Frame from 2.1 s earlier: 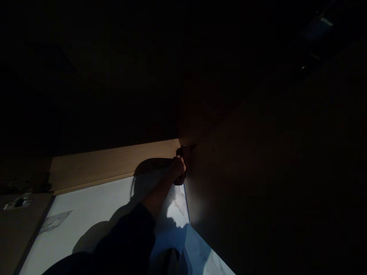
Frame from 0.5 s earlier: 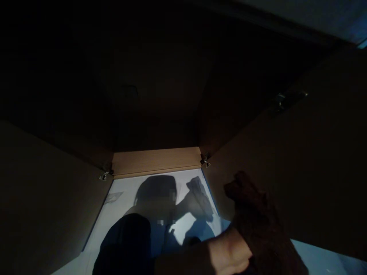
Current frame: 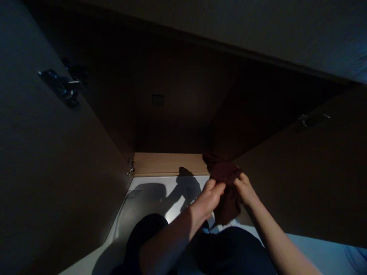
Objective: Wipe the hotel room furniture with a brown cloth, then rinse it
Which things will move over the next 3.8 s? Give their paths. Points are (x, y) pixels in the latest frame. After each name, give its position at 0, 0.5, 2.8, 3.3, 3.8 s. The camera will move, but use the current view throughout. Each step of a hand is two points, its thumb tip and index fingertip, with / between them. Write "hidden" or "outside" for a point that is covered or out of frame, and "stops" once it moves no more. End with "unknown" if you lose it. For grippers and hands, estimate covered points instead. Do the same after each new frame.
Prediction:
brown cloth: (225, 189) (196, 162) (159, 160) (150, 154) (141, 148)
left hand: (226, 183)/(227, 180) (136, 191)/(137, 190) unknown
right hand: (226, 174)/(223, 165) (192, 162)/(200, 157) (161, 162)/(160, 161) unknown

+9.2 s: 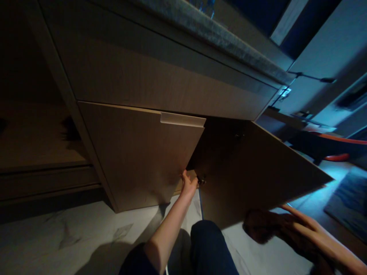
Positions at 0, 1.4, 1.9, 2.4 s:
brown cloth: (278, 231) (189, 159) (177, 183) (190, 152)
wooden cabinet door: (143, 157) (155, 151) stops
wooden cabinet door: (258, 174) (221, 145) stops
right hand: (290, 223)/(275, 207) (183, 167)/(176, 164) (177, 188)/(173, 189) (189, 158)/(184, 156)

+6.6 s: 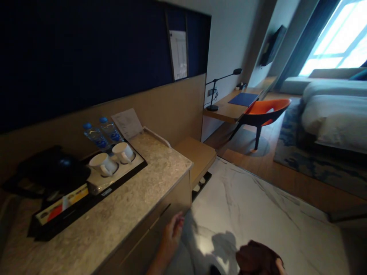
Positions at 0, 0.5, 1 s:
brown cloth: hidden (246, 182) (195, 159)
left hand: (182, 217)/(182, 212) (169, 132)/(166, 130) (168, 134)/(165, 132)

